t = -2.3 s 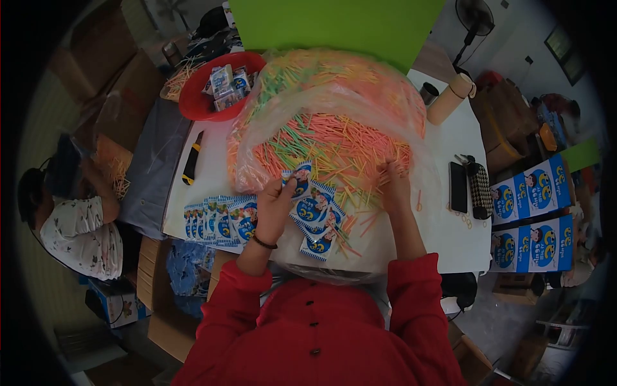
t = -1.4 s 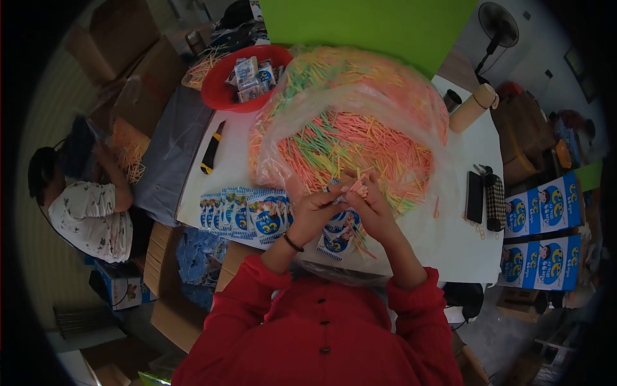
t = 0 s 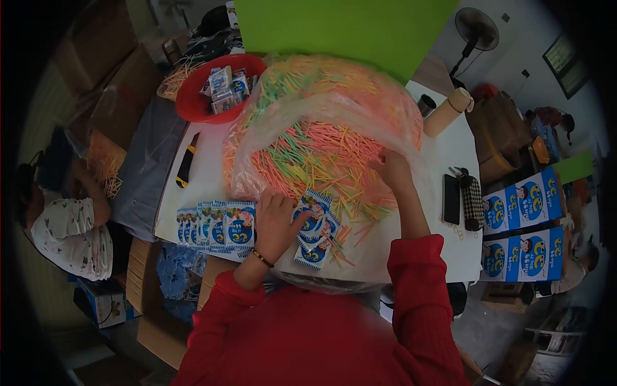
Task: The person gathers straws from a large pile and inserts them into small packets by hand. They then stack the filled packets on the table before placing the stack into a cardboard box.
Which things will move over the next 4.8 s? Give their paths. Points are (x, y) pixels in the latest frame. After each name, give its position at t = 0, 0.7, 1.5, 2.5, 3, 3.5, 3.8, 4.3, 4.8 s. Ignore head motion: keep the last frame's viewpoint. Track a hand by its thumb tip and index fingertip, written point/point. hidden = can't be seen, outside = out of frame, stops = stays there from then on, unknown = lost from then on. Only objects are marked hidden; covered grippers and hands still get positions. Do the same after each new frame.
small blue packet: (310, 209) (310, 215) (302, 191) (316, 211) (319, 213) (316, 217) (313, 229) (314, 238) (306, 243)
bunch of colored straws: hidden (374, 168) (386, 175) (333, 206) (325, 205) hidden hidden hidden hidden
left hand: (307, 214)/(295, 207) (313, 218)/(301, 207) (298, 195)/(305, 189) (320, 223)/(326, 212) (325, 223)/(329, 207) (322, 229)/(326, 207) (314, 237)/(319, 214) (311, 242)/(319, 227) (307, 256)/(312, 240)
right hand: (371, 159)/(377, 156) (372, 173)/(368, 171) (387, 177)/(381, 174) (324, 216)/(320, 205) (328, 213)/(321, 188) (334, 217)/(334, 210) (331, 226)/(329, 222) (325, 234)/(324, 233) (341, 225)/(341, 219)

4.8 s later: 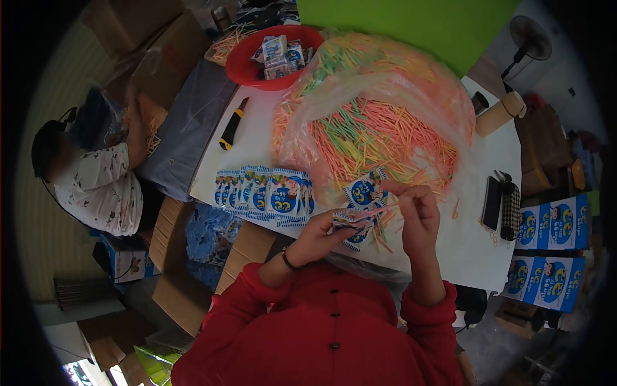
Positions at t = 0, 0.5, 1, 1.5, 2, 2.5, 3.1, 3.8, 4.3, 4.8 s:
small blue packet: (353, 220) (266, 191) (270, 194) (270, 194) (270, 194) (270, 194) (270, 194) (270, 194) (270, 194) hidden
small blue packet: (366, 189) (366, 189) (366, 189) (371, 188) (361, 173) (385, 191) (373, 184) (374, 191) (375, 189) (267, 187)
bunch of colored straws: hidden hidden (365, 145) (420, 167) (427, 176) (421, 186) (429, 179) (402, 186) hidden hidden
left hand: (351, 234)/(359, 218) (272, 195)/(263, 174) (327, 200)/(329, 174) (369, 189)/(360, 181) (356, 167)/(365, 169) (380, 184)/(390, 187) (371, 183)/(377, 183) (375, 198)/(383, 193) (373, 198)/(384, 186) (267, 176)/(265, 160)
right hand: (396, 205)/(396, 200) (364, 153)/(371, 148) (359, 152)/(359, 143) (417, 172)/(416, 167) (427, 175)/(421, 172) (425, 178)/(415, 175) (425, 179)/(425, 171) (393, 185)/(387, 185) (385, 197)/(389, 176) (456, 187)/(455, 181)

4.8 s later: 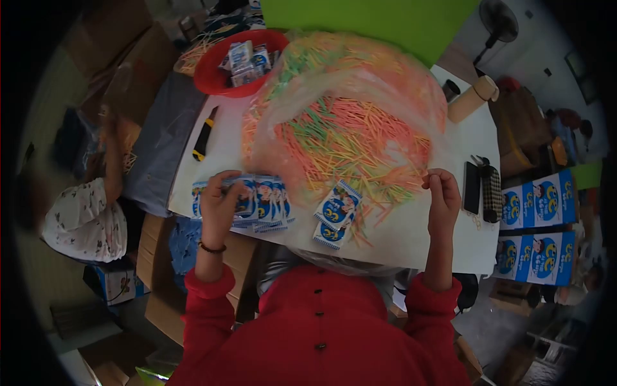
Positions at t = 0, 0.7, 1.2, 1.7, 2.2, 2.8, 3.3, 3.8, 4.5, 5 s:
small blue packet: (339, 205) (339, 205) (336, 195) (330, 190) (331, 181) (332, 186) (331, 193) (339, 197) (343, 193) (241, 199)
bunch of colored straws: hidden hidden (426, 176) (416, 174) (417, 174) (407, 174) (400, 181) (368, 185) hidden hidden
left hand: (240, 188)/(237, 172) (340, 209)/(326, 196) (335, 200)/(325, 197) (328, 193)/(328, 182) (323, 176)/(333, 176) (333, 186)/(339, 185) (335, 198)/(339, 192) (341, 204)/(345, 195) (344, 208)/(350, 186) (243, 194)/(237, 173)
right hand: (430, 180)/(429, 174) (407, 194)/(407, 182) (419, 178)/(419, 169) (413, 177)/(414, 170) (414, 175)/(412, 169) (397, 171)/(393, 169) (402, 177)/(395, 172) (363, 186)/(357, 184) (364, 192)/(366, 181) (386, 190)/(385, 184)

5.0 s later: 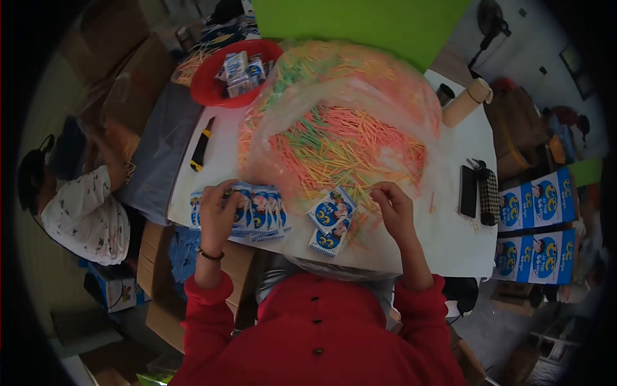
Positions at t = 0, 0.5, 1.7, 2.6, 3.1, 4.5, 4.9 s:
small blue packet: (331, 209) (331, 209) (321, 179) (331, 193) (334, 188) hidden hidden
bunch of colored straws: hidden hidden (406, 165) (354, 175) hidden hidden hidden
left hand: (237, 199)/(232, 179) (300, 206)/(293, 192) (314, 177)/(322, 167) (330, 200)/(334, 191) (330, 200)/(337, 186) (329, 212)/(320, 200) (330, 213)/(321, 200)
right hand: (377, 194)/(377, 187) (404, 151)/(412, 134) (418, 161)/(411, 157) (353, 170)/(342, 172) (348, 192)/(350, 173) (426, 146)/(425, 139) (419, 147)/(416, 141)

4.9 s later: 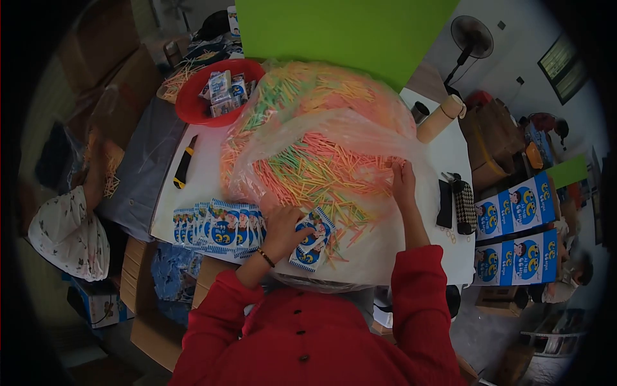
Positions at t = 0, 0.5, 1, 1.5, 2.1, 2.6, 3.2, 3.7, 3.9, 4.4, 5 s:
small blue packet: (314, 228) (311, 225) (309, 221) (309, 221) (307, 213) (305, 206) (309, 211) (316, 214) (313, 212) (315, 212) (269, 219)
bunch of colored straws: hidden hidden hidden (373, 179) (356, 177) (376, 174) (387, 178) (341, 192) (333, 198) (322, 197) hidden
left hand: (310, 231)/(301, 219) (307, 222)/(304, 211) (307, 221)/(302, 215) (303, 218)/(301, 210) (301, 211)/(302, 204) (299, 205)/(302, 205) (305, 210)/(310, 207) (315, 220)/(320, 213) (310, 218)/(314, 210) (312, 219)/(318, 207) (273, 227)/(271, 216)
right hand: (395, 165)/(392, 159) (387, 174)/(386, 168) (366, 180)/(365, 169) (369, 184)/(369, 179) (351, 180)/(354, 175) (380, 170)/(375, 164) (386, 179)/(381, 173) (340, 189)/(331, 188) (332, 199)/(325, 198) (322, 212)/(314, 193) (381, 179)/(370, 170)

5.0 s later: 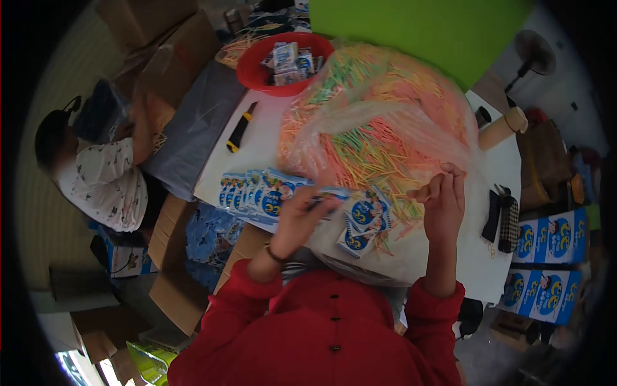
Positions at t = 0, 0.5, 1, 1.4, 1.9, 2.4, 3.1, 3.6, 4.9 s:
small blue packet: (326, 197) (304, 196) (276, 202) (276, 202) (276, 202) (276, 202) (276, 202) hidden hidden
small blue packet: hidden (372, 208) (372, 208) (365, 205) (360, 189) (362, 194) (369, 194) (290, 202) (270, 198)
bunch of colored straws: hidden hidden hidden (450, 167) (447, 174) (442, 177) (382, 191) hidden hidden
left hand: (331, 207)/(331, 195) (311, 201)/(308, 180) (368, 213)/(359, 197) (368, 207)/(360, 197) (361, 191)/(366, 188) (358, 195)/(364, 192) (366, 200)/(373, 194) (294, 199)/(289, 185) (369, 211)/(363, 204)
right hand: (449, 178)/(440, 167) (444, 182)/(445, 177) (437, 143)/(441, 140) (445, 162)/(445, 156) (440, 173)/(439, 166) (445, 172)/(438, 173) (372, 204)/(372, 178) (435, 184)/(435, 174) (416, 167)/(416, 164)

